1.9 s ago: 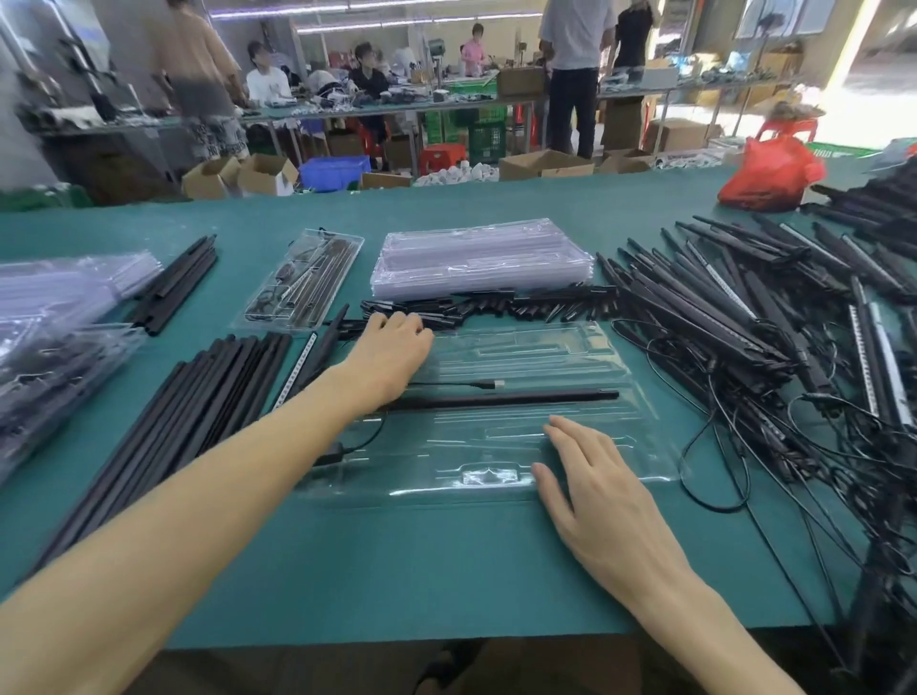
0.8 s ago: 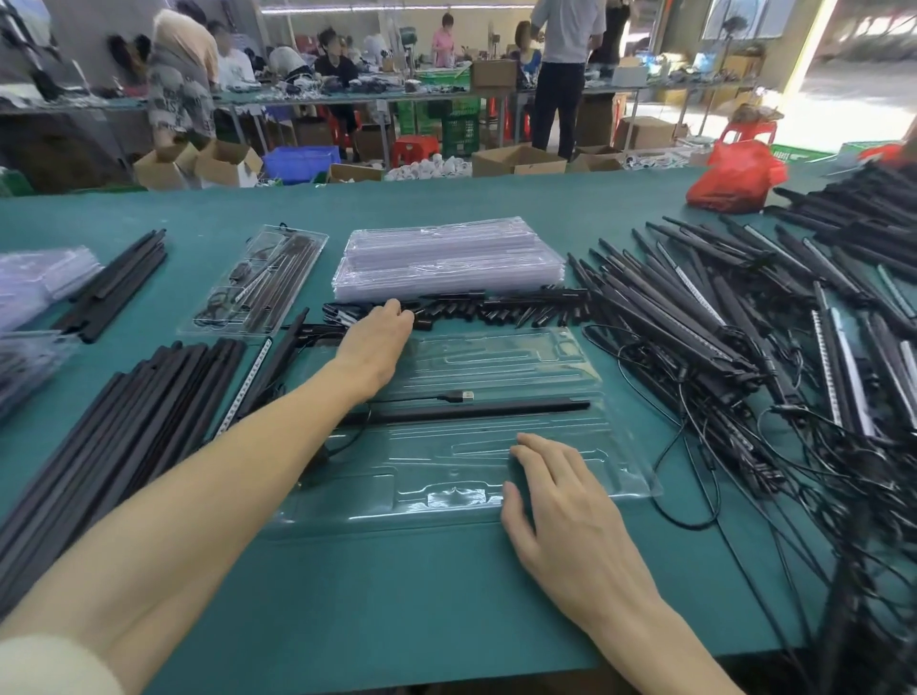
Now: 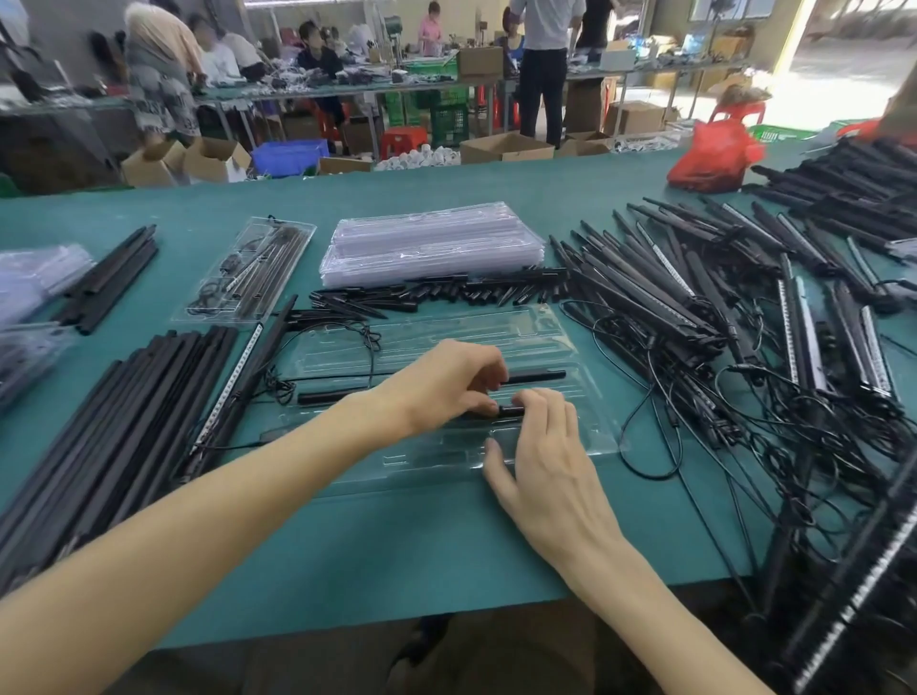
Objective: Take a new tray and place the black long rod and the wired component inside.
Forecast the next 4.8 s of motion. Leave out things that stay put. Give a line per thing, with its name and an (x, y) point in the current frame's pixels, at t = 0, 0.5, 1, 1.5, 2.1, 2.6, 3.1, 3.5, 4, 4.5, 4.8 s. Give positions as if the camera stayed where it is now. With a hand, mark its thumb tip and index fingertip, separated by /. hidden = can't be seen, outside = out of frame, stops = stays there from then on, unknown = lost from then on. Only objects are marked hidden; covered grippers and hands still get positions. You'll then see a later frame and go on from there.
black LED light bar with USB cable and controller: (236, 388) (236, 388) (236, 388) (242, 381) (274, 369) (335, 425) (432, 370) (448, 384) (428, 394) (433, 400) (449, 389)
short black pointed stake: (504, 413) (489, 414) stops
left hand: (494, 408)/(498, 383) (469, 412)/(476, 406) (352, 359)/(367, 353) (243, 389)/(228, 393) (304, 347)/(300, 347) (383, 456)/(372, 387) (407, 397)/(437, 348) (435, 387)/(446, 346) (433, 358)/(442, 335) (498, 384)/(472, 404) (477, 287)/(473, 318)
right hand: (494, 442)/(519, 404) (493, 445)/(512, 416) (496, 446)/(510, 427) (494, 448)/(510, 425) (494, 449)/(509, 424) (494, 450)/(508, 423) (494, 449)/(512, 418) (491, 444)/(521, 394) (490, 443)/(511, 393) stops

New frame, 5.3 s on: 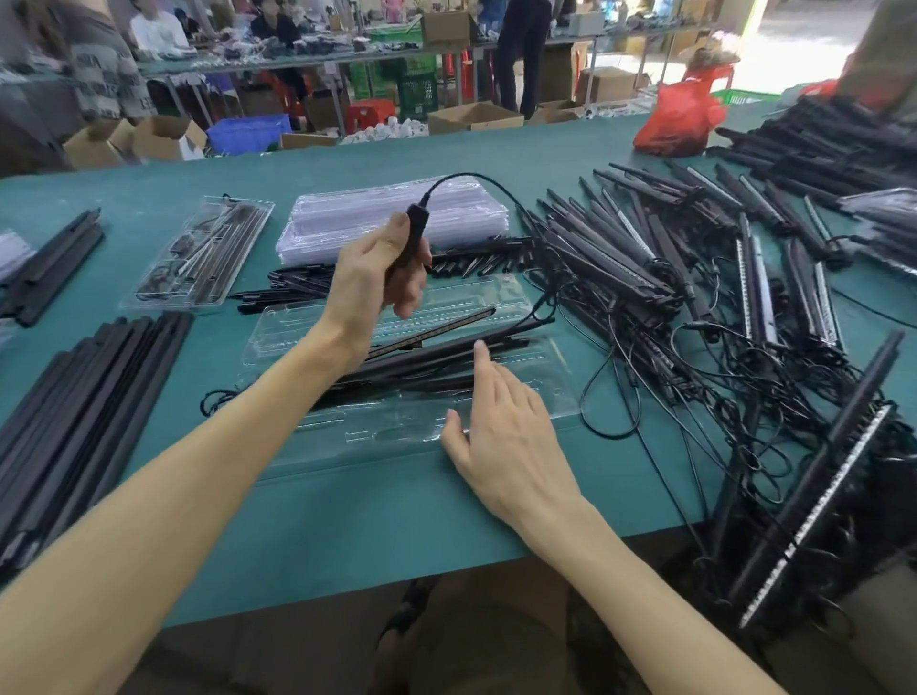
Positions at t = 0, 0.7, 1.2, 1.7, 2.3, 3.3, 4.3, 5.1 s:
left hand: (405, 217)/(428, 263) (418, 314)/(424, 354) (396, 361)/(390, 362) (353, 320)/(350, 328) (388, 379)/(394, 355) (389, 376)/(380, 365) (363, 395)/(364, 389) (374, 388)/(371, 382)
right hand: (454, 409)/(485, 342) (481, 396)/(529, 313) (482, 399)/(514, 326) (482, 401)/(515, 330) (482, 398)/(506, 336) (484, 399)/(496, 346) (487, 399)/(500, 344) (488, 400)/(495, 353)

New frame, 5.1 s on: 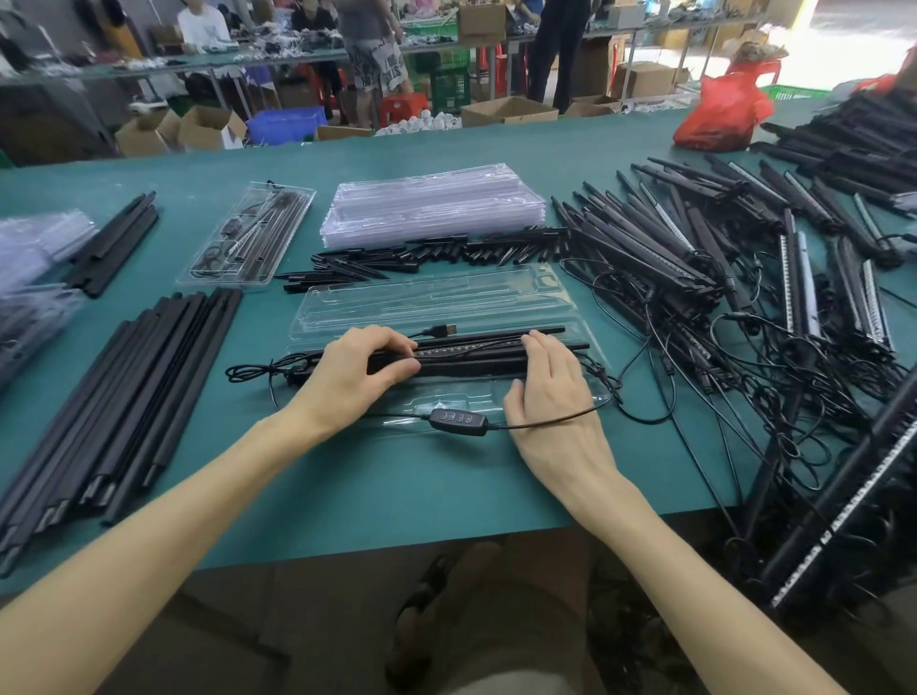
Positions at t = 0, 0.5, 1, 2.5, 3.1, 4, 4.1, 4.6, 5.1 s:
left hand: (414, 364)/(411, 358) (413, 346)/(417, 348) (411, 357)/(418, 344) (375, 341)/(383, 331) (284, 360)/(289, 357) (371, 351)/(374, 336) (387, 346)/(391, 329) (450, 358)/(453, 334) (445, 356)/(451, 340)
right hand: (524, 380)/(531, 335) (520, 380)/(525, 340) (521, 384)/(521, 367) (528, 400)/(533, 369) (527, 389)/(531, 355) (523, 392)/(528, 359) (521, 392)/(527, 358) (519, 389)/(528, 353) (514, 385)/(517, 352)

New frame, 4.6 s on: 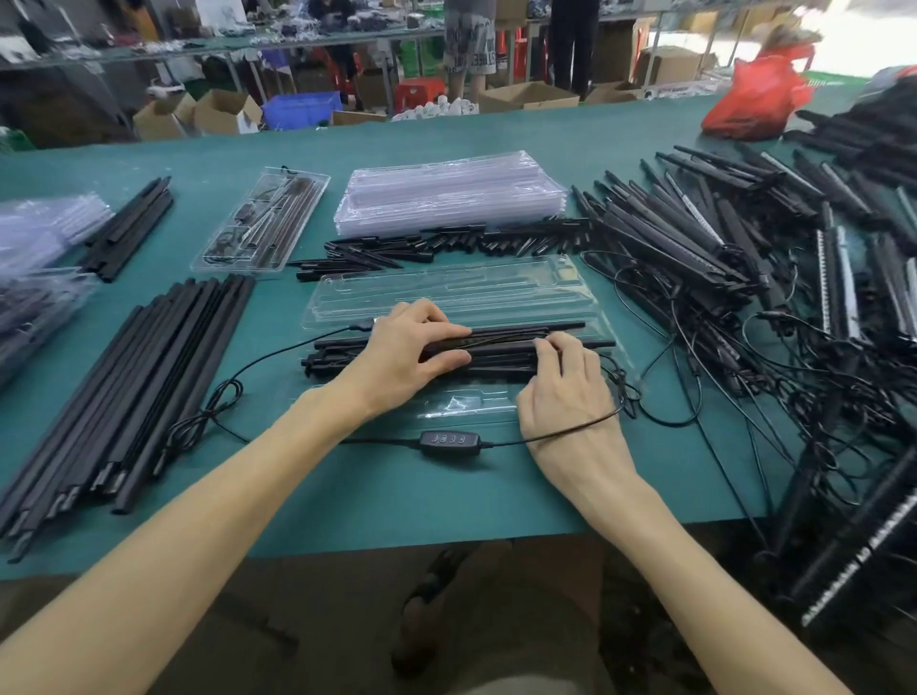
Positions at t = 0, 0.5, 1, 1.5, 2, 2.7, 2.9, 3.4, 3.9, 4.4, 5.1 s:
black LED light bar with USB cable and controller: (458, 354) (453, 353) (455, 353) (451, 354) (451, 352) (449, 355) (449, 356) (442, 354) stops
left hand: (466, 351)/(469, 326) (461, 349)/(467, 332) (456, 330)/(469, 324) (476, 347)/(488, 324) (451, 338)/(461, 332) (415, 335)/(416, 336) (416, 333)/(418, 340) (503, 342)/(514, 313) (506, 350)/(519, 318) (502, 340)/(520, 319) (498, 344)/(520, 318)
right hand: (537, 385)/(548, 347) (532, 381)/(536, 346) (534, 382)/(537, 352) (534, 383)/(539, 350) (532, 381)/(535, 347) (532, 385)/(534, 349) (532, 385)/(535, 349) (533, 386)/(535, 351) (531, 374)/(531, 343) (573, 478)/(541, 460) (792, 382)/(742, 377)

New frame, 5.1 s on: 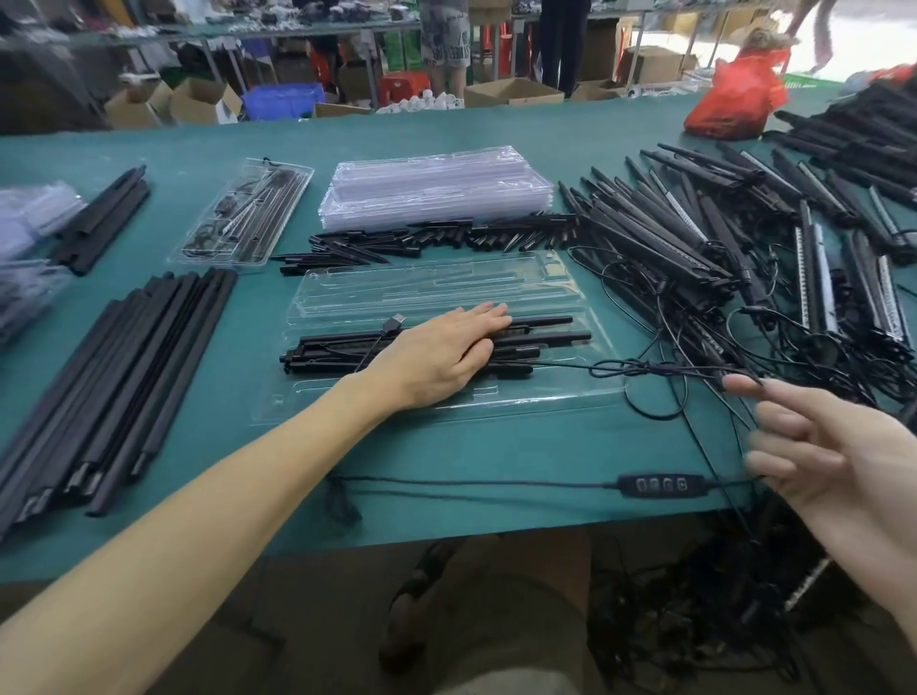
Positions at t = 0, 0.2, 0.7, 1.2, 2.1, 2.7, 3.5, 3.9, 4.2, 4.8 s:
left hand: (486, 340)/(508, 314) (488, 341)/(508, 313) (493, 344)/(509, 314) (491, 344)/(508, 315) (490, 344)/(507, 313) (492, 339)/(508, 313) (496, 334)/(506, 315) (510, 360)/(509, 314) (504, 353)/(510, 314) (501, 346)/(506, 313)
right hand: (774, 376)/(726, 371) (762, 369)/(728, 367) (537, 372)/(558, 392) (548, 362)/(593, 312) (547, 351)/(559, 310) (499, 391)/(531, 369) (523, 339)/(542, 346) (551, 346)/(566, 354) (565, 359)/(562, 362) (542, 363)/(562, 294)

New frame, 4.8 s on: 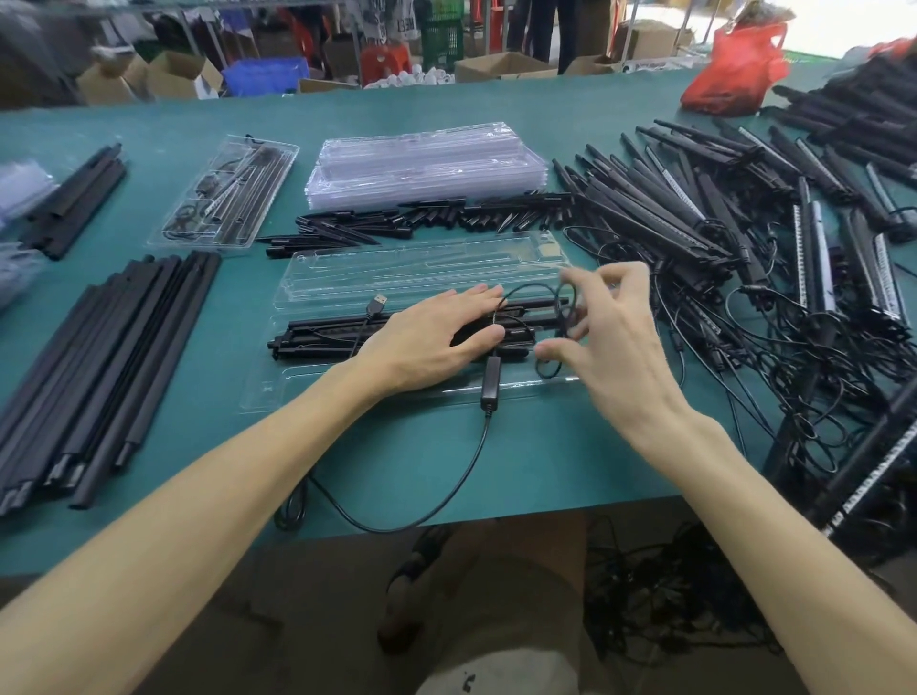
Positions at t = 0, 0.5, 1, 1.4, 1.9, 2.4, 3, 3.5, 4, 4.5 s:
left hand: (500, 329)/(505, 296) (497, 334)/(515, 295) (491, 328)/(508, 288) (489, 326)/(513, 295) (494, 303)/(509, 318) (509, 312)/(521, 301) (505, 311)/(516, 300) (551, 341)/(512, 318) (556, 341)/(513, 310) (541, 344)/(511, 305)
right hand: (543, 346)/(563, 275) (528, 366)/(547, 318) (540, 365)/(550, 340) (563, 355)/(548, 359) (545, 374)/(539, 367) (549, 353)/(517, 318) (547, 353)/(539, 354) (561, 356)/(549, 357) (571, 364)/(538, 371) (551, 366)/(534, 353)

